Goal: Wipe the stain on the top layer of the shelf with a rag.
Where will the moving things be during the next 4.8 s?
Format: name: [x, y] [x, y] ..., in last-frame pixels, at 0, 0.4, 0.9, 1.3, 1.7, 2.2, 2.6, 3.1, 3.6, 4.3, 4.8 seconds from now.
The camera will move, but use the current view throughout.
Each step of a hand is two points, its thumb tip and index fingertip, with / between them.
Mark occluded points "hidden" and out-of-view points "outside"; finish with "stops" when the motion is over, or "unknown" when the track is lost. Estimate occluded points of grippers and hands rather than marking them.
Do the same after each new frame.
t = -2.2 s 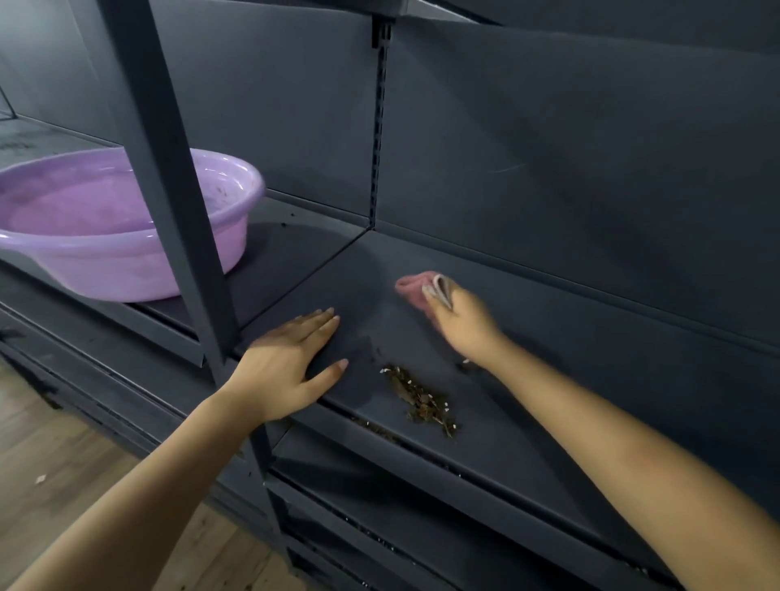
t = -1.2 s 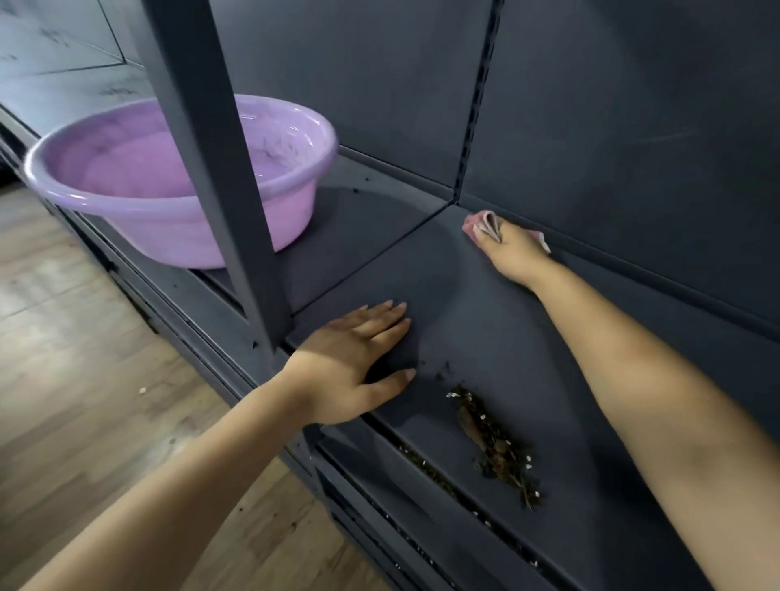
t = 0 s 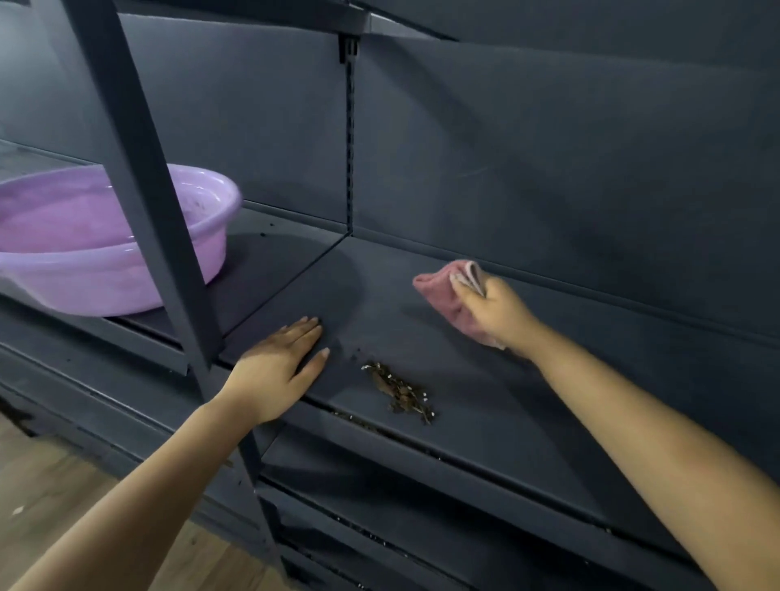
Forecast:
pink rag: [452, 294] [509, 313] [386, 312] [351, 325] [369, 291] [314, 326] [355, 352] [369, 302] [401, 341] [417, 382] [440, 352]
left hand: [327, 353]/[319, 319] [327, 358]/[322, 321] [315, 363]/[303, 332] [282, 369]/[271, 362] [264, 378]/[251, 349] [266, 387]/[246, 347] [265, 391]/[242, 346] [275, 396]/[259, 341] [297, 397]/[276, 341] [311, 406]/[310, 375] [269, 422]/[311, 347]
right hand: [455, 286]/[435, 288] [497, 311]/[492, 306] [387, 304]/[371, 320] [350, 324]/[333, 332] [362, 283]/[344, 290] [306, 322]/[305, 336] [338, 348]/[350, 356] [356, 291]/[353, 309] [400, 334]/[388, 352] [407, 361]/[409, 402] [429, 344]/[428, 369]

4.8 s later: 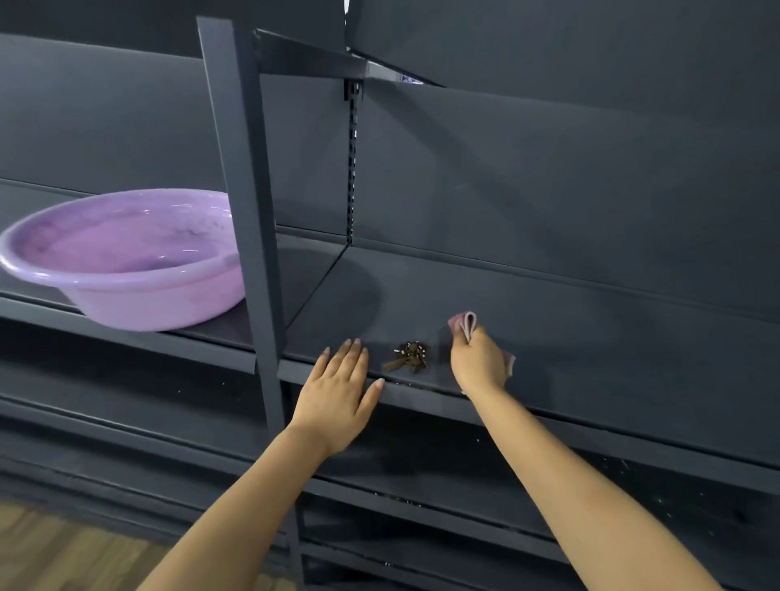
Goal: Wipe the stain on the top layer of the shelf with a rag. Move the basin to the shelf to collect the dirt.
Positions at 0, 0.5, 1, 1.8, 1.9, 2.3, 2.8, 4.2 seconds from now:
pink rag: [466, 327] [422, 325] [195, 379] [160, 338] [163, 334] [173, 347] [184, 400] [486, 367]
purple plastic basin: [136, 257] [136, 257] [136, 257] [160, 256] [165, 257] [163, 254] [99, 315] [399, 473]
left hand: [374, 381]/[364, 334] [376, 376]/[355, 333] [187, 442]/[159, 385] [74, 282]/[100, 310] [73, 265]/[91, 294] [80, 271]/[94, 283] outside [321, 515]/[321, 515]
right hand: [457, 321]/[456, 341] [417, 325]/[412, 325] [210, 383]/[187, 347] [190, 343]/[152, 299] [192, 343]/[156, 299] [196, 351]/[166, 310] [198, 403]/[174, 359] [490, 369]/[484, 374]

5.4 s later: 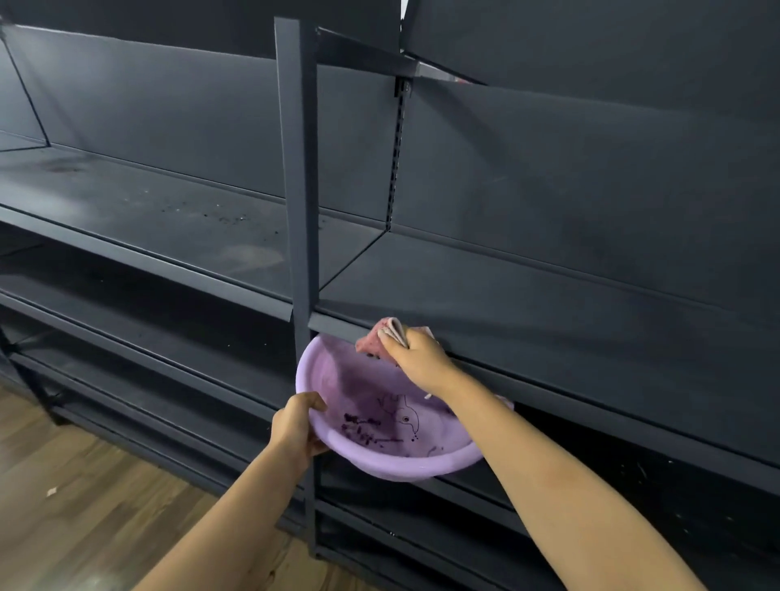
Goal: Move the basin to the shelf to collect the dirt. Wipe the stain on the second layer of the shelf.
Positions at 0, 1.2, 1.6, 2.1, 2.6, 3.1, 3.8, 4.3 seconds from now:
pink rag: [384, 339] [445, 326] [419, 363] [462, 425] [561, 372] [620, 364] [664, 401] [644, 492]
purple plastic basin: [396, 412] [417, 410] [413, 428] [392, 528] [380, 474] [448, 324] [487, 273] [496, 283]
left hand: [324, 411]/[326, 406] [346, 411]/[345, 404] [341, 429]/[343, 423] [284, 548]/[284, 545] [241, 509]/[245, 480] [358, 323]/[349, 315] [440, 265]/[438, 277] [577, 462]/[553, 454]
right hand: [381, 332]/[388, 361] [442, 315]/[441, 332] [409, 355]/[403, 371] [464, 415]/[454, 426] [587, 388]/[577, 345] [637, 378]/[626, 341] [685, 414]/[681, 376] [653, 547]/[661, 503]

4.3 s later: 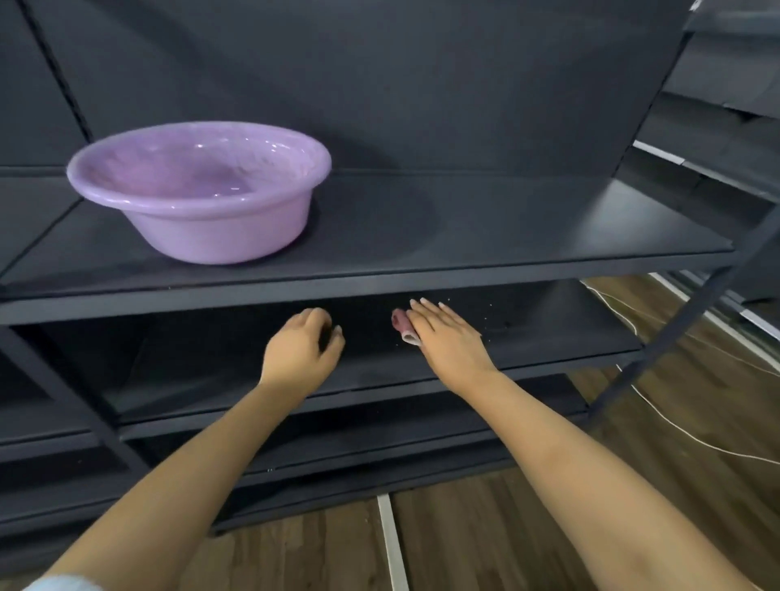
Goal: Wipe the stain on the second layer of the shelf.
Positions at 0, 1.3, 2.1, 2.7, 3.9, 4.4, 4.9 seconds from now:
pink rag: [406, 325] [589, 334] [547, 329] [541, 315] [580, 304] [496, 307] [569, 286]
left hand: [339, 326]/[327, 330] [491, 382]/[475, 358] [479, 363]/[452, 355] [494, 356]/[474, 341] [511, 356]/[490, 345] stops
right hand: [420, 359]/[417, 327] [591, 332]/[592, 337] [541, 332]/[543, 321] [543, 321]/[538, 315] [579, 310]/[580, 306] [494, 307]/[490, 303] [570, 293]/[569, 286]

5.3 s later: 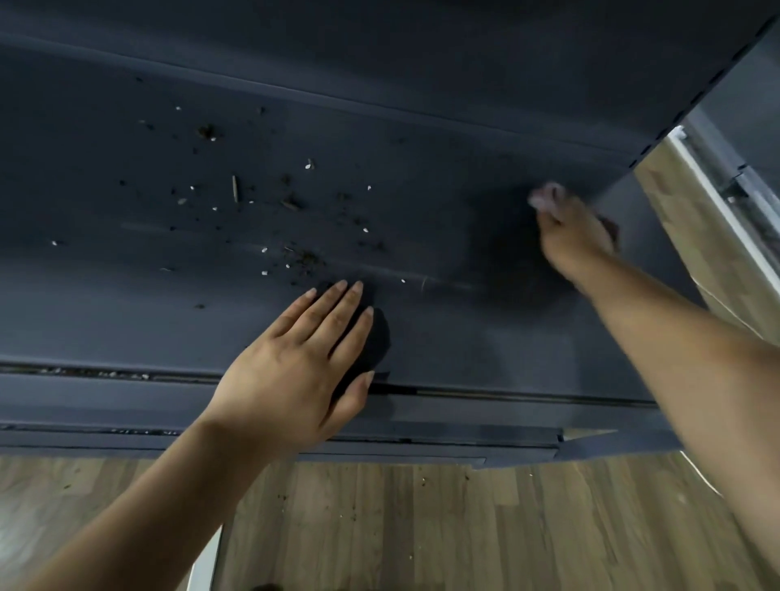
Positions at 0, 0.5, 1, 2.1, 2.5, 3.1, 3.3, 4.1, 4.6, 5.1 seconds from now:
pink rag: [552, 201] [398, 195] [654, 252] [625, 203] [459, 154] [520, 198] [480, 207] [445, 227] [247, 199] [355, 260]
left hand: [368, 355]/[351, 303] [370, 352]/[349, 308] [504, 350]/[494, 266] [508, 345]/[492, 259] [507, 343]/[495, 261] [379, 326]/[358, 299] [235, 288]/[207, 263] [185, 295]/[151, 251] [188, 302]/[159, 261] [188, 306]/[167, 263]
right hand: [542, 204]/[547, 198] [400, 207]/[396, 185] [649, 261]/[663, 246] [612, 206]/[626, 194] [456, 156]/[457, 146] [506, 199]/[502, 194] [469, 210]/[470, 208] [436, 237]/[437, 225] [232, 205]/[250, 201] [353, 286]/[332, 274]

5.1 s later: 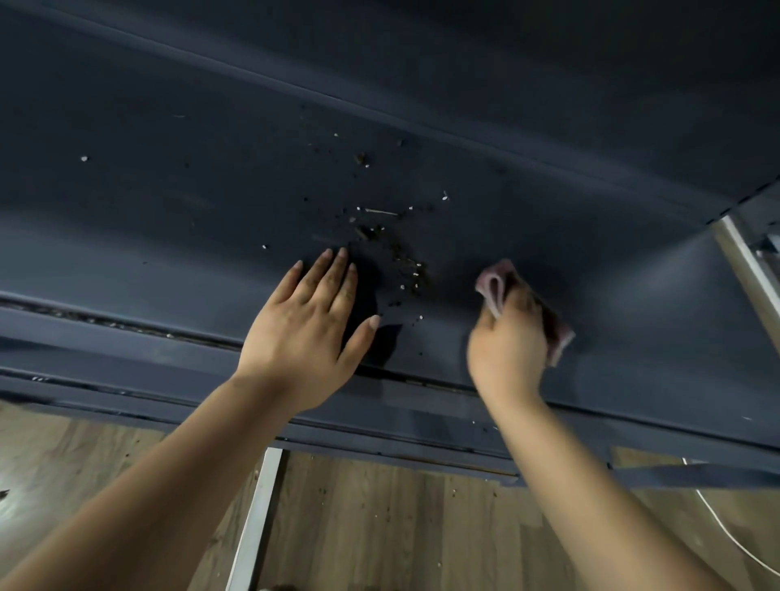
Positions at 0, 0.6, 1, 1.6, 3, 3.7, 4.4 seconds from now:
pink rag: [502, 289] [490, 282] [347, 254] [448, 241] [337, 219] [542, 191] [341, 191]
left hand: [369, 312]/[336, 272] [287, 299]/[268, 263] [291, 300]/[272, 262] [289, 300]/[269, 264] [298, 295]/[276, 260] stops
right hand: [496, 311]/[478, 298] [482, 297]/[482, 283] [344, 260]/[344, 245] [447, 248]/[451, 238] [331, 227]/[320, 207] [533, 192]/[540, 197] [335, 204]/[320, 175]

